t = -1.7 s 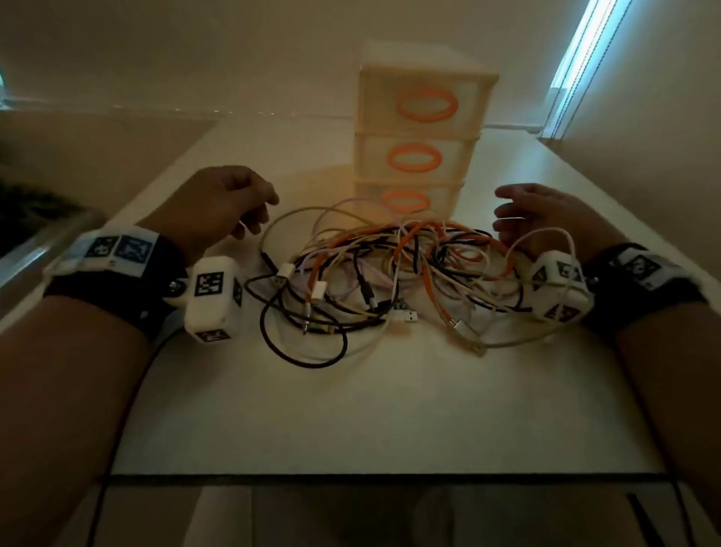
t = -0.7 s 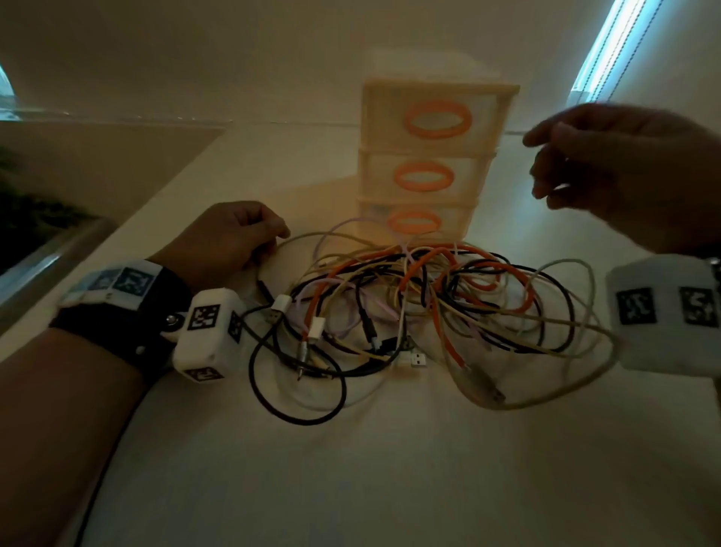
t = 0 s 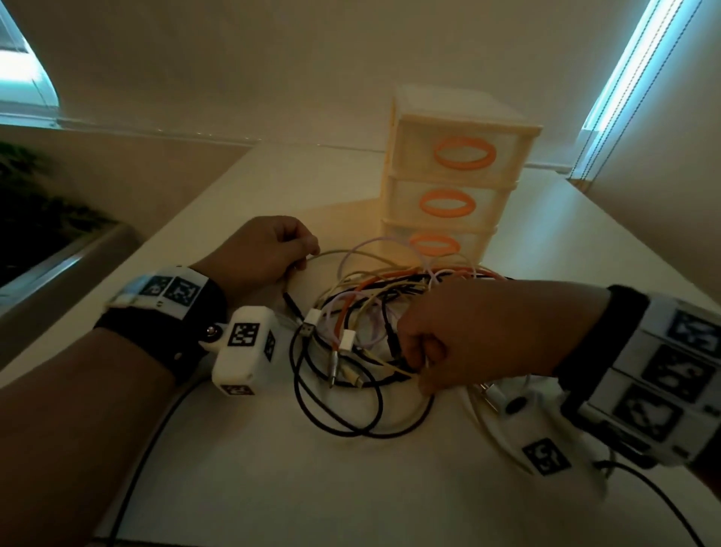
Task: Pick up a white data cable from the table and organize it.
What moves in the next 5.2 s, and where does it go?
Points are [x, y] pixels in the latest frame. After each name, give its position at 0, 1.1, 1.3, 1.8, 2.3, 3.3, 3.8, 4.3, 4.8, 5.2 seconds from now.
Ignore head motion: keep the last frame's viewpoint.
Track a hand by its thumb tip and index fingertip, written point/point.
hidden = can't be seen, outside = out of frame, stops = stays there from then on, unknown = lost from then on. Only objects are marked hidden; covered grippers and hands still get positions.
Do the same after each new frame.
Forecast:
white data cable: [360, 302] [414, 268] [399, 206] [371, 244] [321, 197] [362, 238] [335, 218] [354, 241] [325, 209] [371, 264]
tangle of mixed-color cables: [383, 333] [433, 315] [425, 303] [456, 283] stops
left hand: [313, 238]/[315, 256] [413, 271]/[405, 278] [410, 157]/[409, 181] [395, 177]/[414, 201] [197, 27]/[215, 39] [373, 167]/[380, 206] [305, 126]/[328, 151] [310, 123]/[352, 137] [282, 113]/[310, 119] [381, 191]/[376, 221]
right hand: [409, 384]/[407, 366] [436, 353]/[428, 325] [425, 309]/[421, 292] [376, 264]/[373, 275] [396, 242]/[385, 260] [412, 196]/[399, 198] [393, 247]/[386, 262] [386, 249]/[377, 266] [414, 232]/[412, 260] [411, 207]/[404, 210]

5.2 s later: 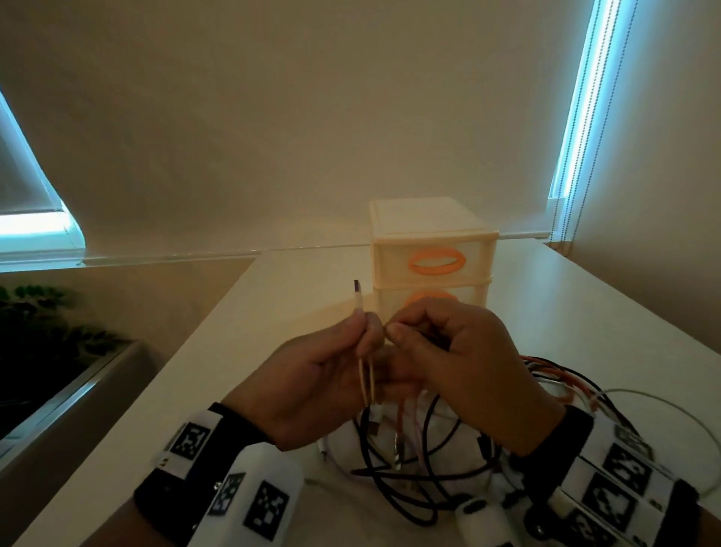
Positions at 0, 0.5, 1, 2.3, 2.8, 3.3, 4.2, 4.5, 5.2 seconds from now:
white data cable: [367, 378] [356, 357] [328, 332] [346, 369] [325, 342] [332, 349] [353, 313] [373, 353] [291, 289]
tangle of mixed-color cables: [456, 440] [456, 440] [456, 440] [392, 433] [403, 413] [407, 432] [412, 410] [414, 425] [427, 408]
left hand: [365, 314]/[363, 345] [305, 281]/[311, 307] [281, 277]/[284, 297] [296, 276]/[301, 310] [241, 254]/[243, 289] [254, 256]/[260, 290] [371, 318]/[379, 352] [402, 374]/[382, 395] [267, 273]/[268, 296]
right hand: [393, 328]/[386, 332] [387, 363]/[394, 384] [399, 357]/[398, 382] [366, 399]/[363, 390] [415, 389]/[393, 357] [381, 376]/[378, 398] [403, 337]/[401, 350] [396, 362]/[382, 331] [432, 385]/[443, 383]

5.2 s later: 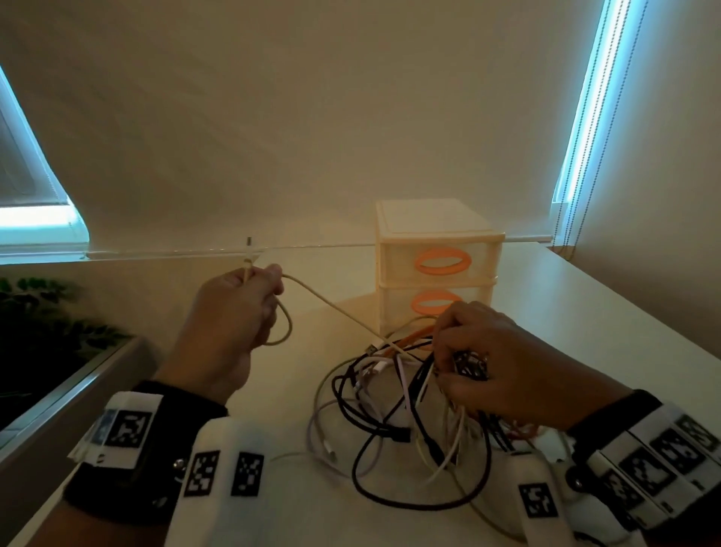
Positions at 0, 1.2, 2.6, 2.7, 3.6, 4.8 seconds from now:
white data cable: [299, 285] [313, 293] [314, 324] [305, 320] [334, 320] [340, 313]
tangle of mixed-color cables: [434, 406] [439, 408] [425, 429] stops
left hand: [275, 269]/[275, 292] [290, 266]/[295, 288] [293, 271]/[337, 269] [280, 269]/[325, 265] [288, 265]/[347, 252] [364, 320]/[358, 362]
right hand: [438, 383]/[448, 382] [420, 348]/[403, 318] [351, 356]/[332, 369] [373, 352]/[360, 371] [389, 333]/[384, 348] [387, 323]/[368, 311]

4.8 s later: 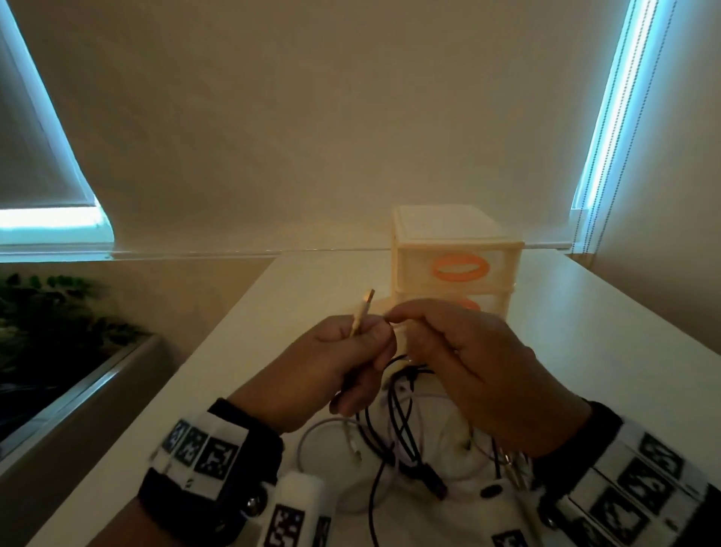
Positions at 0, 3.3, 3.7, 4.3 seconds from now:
white data cable: [359, 318] [380, 432] [362, 394] [341, 452]
left hand: [383, 326]/[376, 366] [261, 268]/[316, 293] [274, 268]/[338, 293] [341, 293]/[366, 351]

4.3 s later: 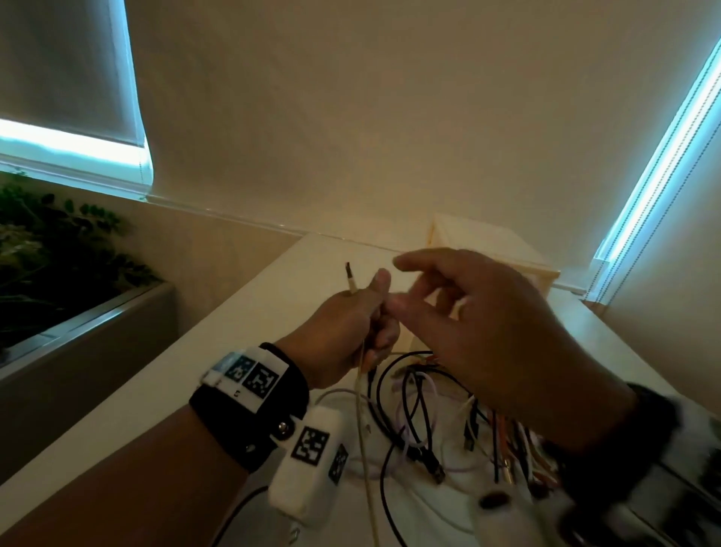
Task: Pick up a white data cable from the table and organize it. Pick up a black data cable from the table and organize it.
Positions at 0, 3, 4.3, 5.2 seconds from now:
white data cable: [362, 417] hidden [317, 505] [319, 490]
black data cable: [498, 494] [498, 494] outside [478, 370]

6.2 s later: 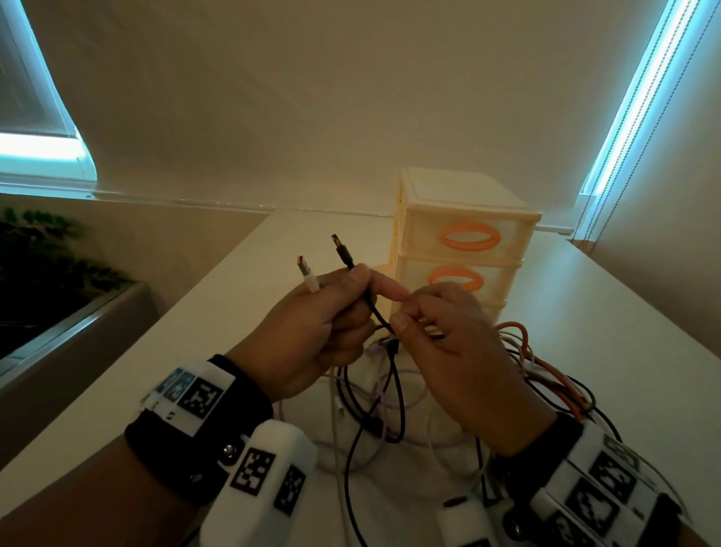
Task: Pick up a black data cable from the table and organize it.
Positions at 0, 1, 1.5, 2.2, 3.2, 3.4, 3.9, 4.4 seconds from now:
white data cable: [335, 417] [315, 384] [312, 380] [314, 381] [314, 387] [311, 386] [260, 379] [316, 391]
black data cable: [379, 316] [381, 318] [331, 294] [349, 309] [344, 301] [339, 293] [291, 288] [344, 295]
tangle of mixed-color cables: [434, 406] [434, 406] [434, 406] [434, 406] [434, 406] [434, 406] [464, 375] [437, 418]
left hand: [365, 270]/[403, 297] [327, 247]/[325, 280] [293, 228]/[316, 256] [313, 240]/[312, 269] [295, 235]/[302, 261] [292, 229]/[296, 254] [219, 202]/[218, 223] [291, 225]/[307, 259]
right hand: [399, 312]/[396, 328] [431, 283]/[428, 299] [357, 330]/[351, 346] [420, 311]/[420, 331] [392, 341]/[398, 356] [420, 315]/[410, 317] [464, 345]/[476, 344] [361, 337]/[348, 280]

